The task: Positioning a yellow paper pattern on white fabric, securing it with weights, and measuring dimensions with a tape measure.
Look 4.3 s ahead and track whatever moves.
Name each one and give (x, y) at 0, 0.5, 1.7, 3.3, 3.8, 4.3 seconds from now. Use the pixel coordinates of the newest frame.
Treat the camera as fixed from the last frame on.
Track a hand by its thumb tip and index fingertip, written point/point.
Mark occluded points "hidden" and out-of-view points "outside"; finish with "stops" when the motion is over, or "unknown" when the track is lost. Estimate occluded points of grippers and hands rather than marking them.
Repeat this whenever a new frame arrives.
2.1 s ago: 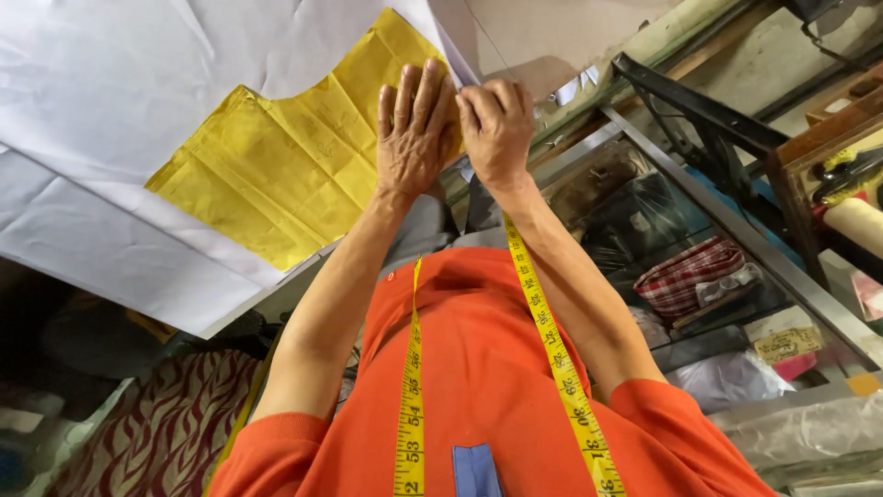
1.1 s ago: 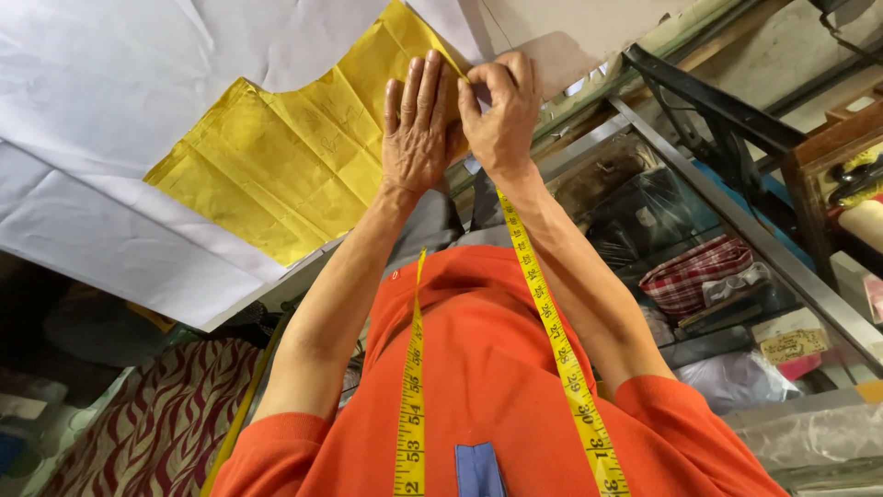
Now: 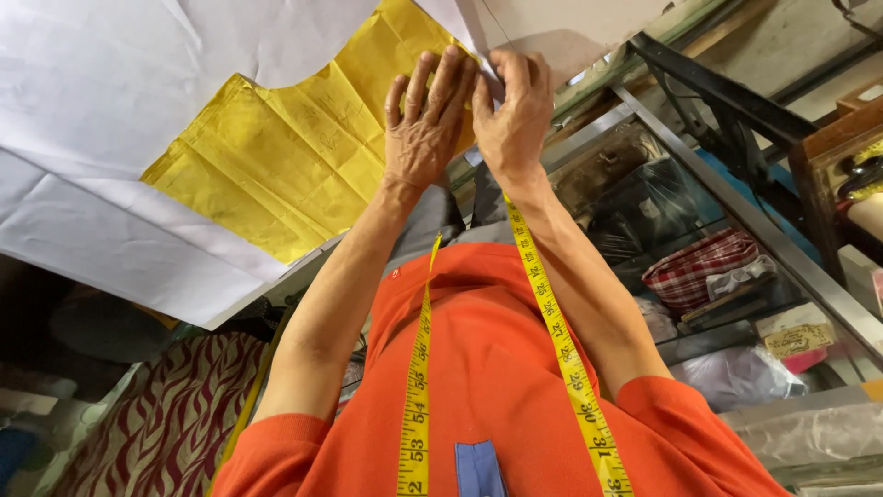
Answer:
white fabric: (135, 115) (143, 107) (165, 117) (101, 269) stops
left hand: (451, 92)/(471, 64) (460, 95)/(469, 61) (474, 110)/(467, 62) (470, 106)/(470, 67) (478, 106)/(474, 68) (443, 111)/(438, 87)
right hand: (485, 72)/(495, 64) (485, 80)/(482, 79) (504, 111)/(507, 107) (544, 27)/(569, 15) unknown

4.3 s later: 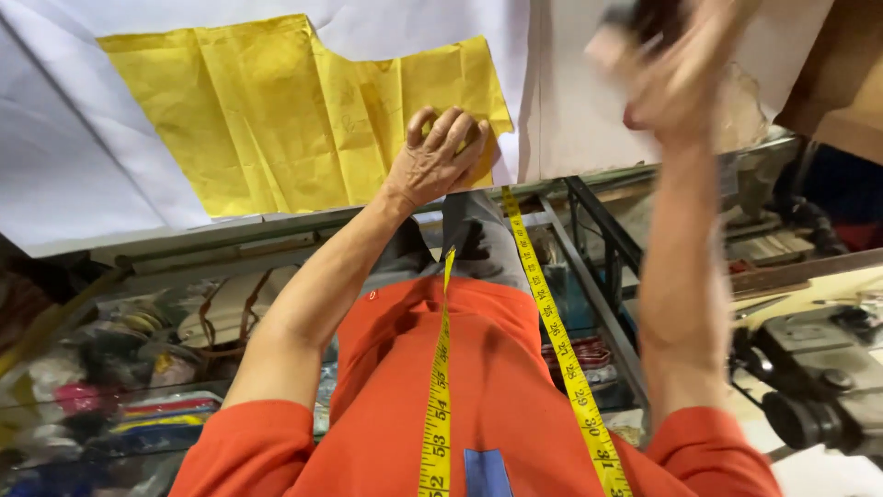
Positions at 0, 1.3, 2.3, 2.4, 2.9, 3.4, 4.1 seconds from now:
yellow paper pattern: (315, 124) (329, 111) (331, 115) (333, 117) (304, 113) (316, 124) (316, 124)
left hand: (475, 145)/(485, 125) (219, 173)/(163, 176) (205, 166)/(153, 158) (208, 166)/(151, 157) (191, 176)/(178, 174) (245, 181)/(181, 173) (235, 186)/(196, 172)

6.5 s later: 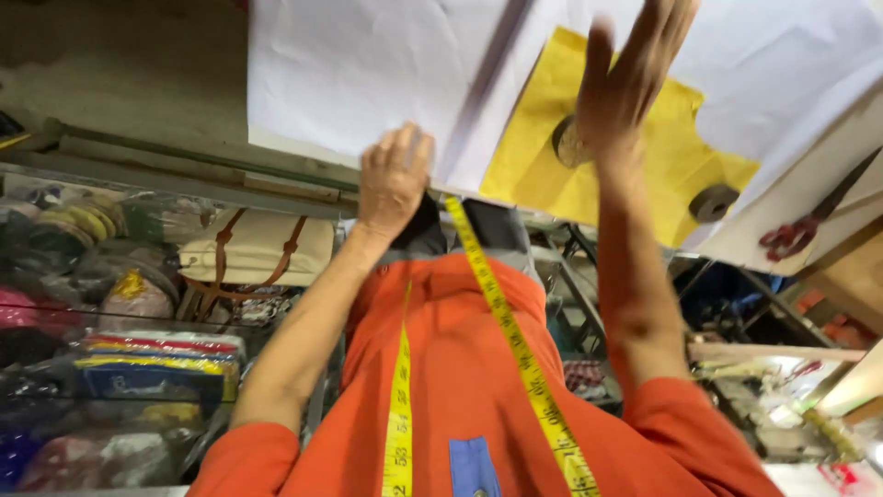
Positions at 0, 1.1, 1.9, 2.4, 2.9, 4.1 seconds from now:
white fabric: (497, 62) outside outside outside outside (461, 111)
yellow tape measure: (519, 345) (489, 385) (740, 408) (785, 408) (792, 383) (571, 380)
left hand: (429, 155)/(428, 136) (515, 233)/(506, 243) (754, 149)/(763, 151) (704, 229)/(703, 229) (621, 256)/(614, 251) (445, 186)/(435, 194)

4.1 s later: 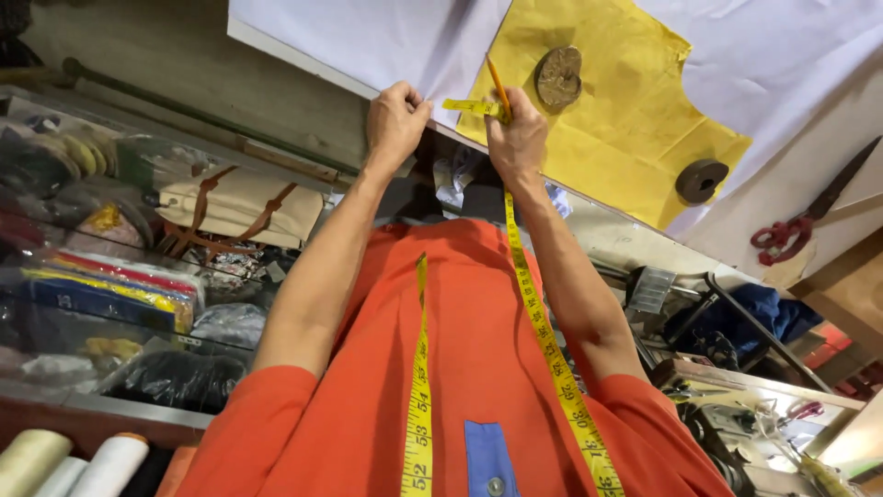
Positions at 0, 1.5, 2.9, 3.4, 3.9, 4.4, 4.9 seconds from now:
white fabric: (455, 34) (458, 28) outside stops
yellow tape measure: (538, 318) (543, 324) (530, 325) (527, 320) (516, 271) (539, 266) (540, 258)
orange pencil: (498, 86) (497, 101) (473, 98) (474, 93) outside hidden hidden
left hand: (429, 105)/(418, 113) (431, 102)/(438, 100) (417, 137)/(439, 105) (426, 134)/(441, 100) (475, 51)/(506, 6) (496, 22)/outside (495, 6)/outside
right hand: (496, 109)/(499, 91) (502, 119)/(508, 135) (471, 123)/(480, 119) (474, 117)/(486, 114) outside outside outside

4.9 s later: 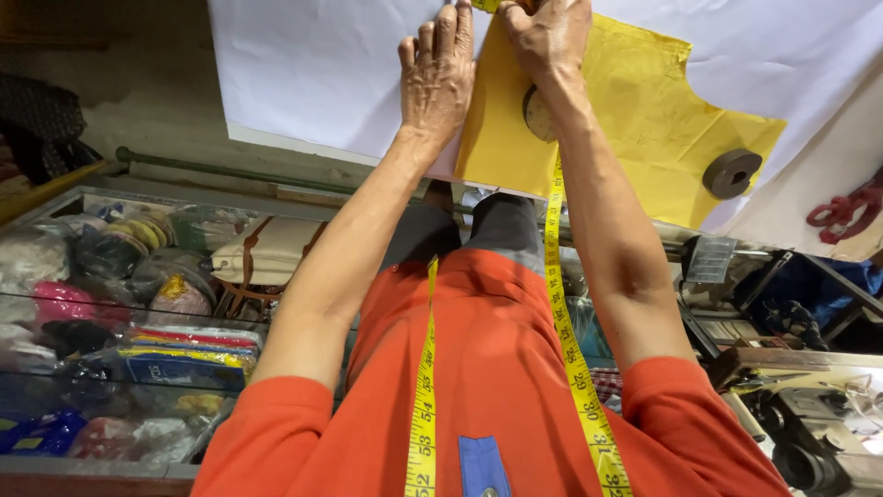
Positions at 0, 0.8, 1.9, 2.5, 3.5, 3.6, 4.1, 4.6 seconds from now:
white fabric: (400, 28) (400, 28) (400, 28) outside outside outside outside outside
yellow tape measure: (557, 297) (544, 326) (738, 345) (737, 335) (764, 362) (761, 360) (752, 362) (755, 339)
orange pencil: hidden outside (809, 167) (763, 154) (745, 196) (744, 197) (743, 196) (753, 195)
left hand: (469, 56)/outside (487, 64)/(470, 2) (503, 54)/(504, 2) (511, 56)/(503, 10) outside outside outside outside
right hand: (510, 4)/(531, 14) (532, 11)/(543, 19) (818, 163)/(826, 159) (771, 154)/(775, 160) (721, 196)/(796, 173) (719, 196)/(794, 173) (719, 195)/(791, 173) (733, 195)/(792, 169)

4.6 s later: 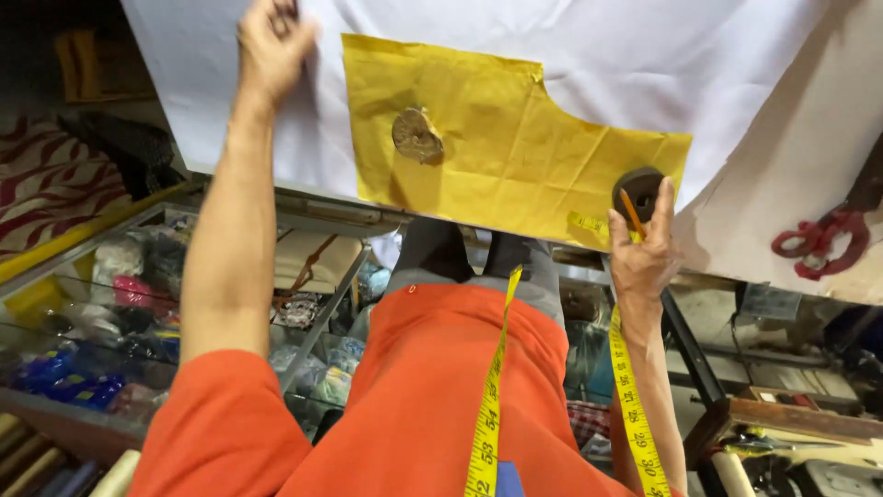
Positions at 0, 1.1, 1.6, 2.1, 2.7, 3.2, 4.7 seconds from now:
white fabric: (400, 21) hidden (65, 71) stops
yellow tape measure: (622, 373) (570, 365) (511, 355) (439, 366) (372, 298) (429, 281) (424, 273)
orange pencil: (631, 211) (614, 211) (590, 244) (541, 257) (331, 34) (338, 23) (350, 17)
right hand: (610, 211)/(672, 182) (587, 212)/(662, 186) (566, 256)/(577, 275) (516, 268)/(525, 273) (322, 75)/(336, 85) (334, 41)/(342, 57) (345, 33)/(354, 43)

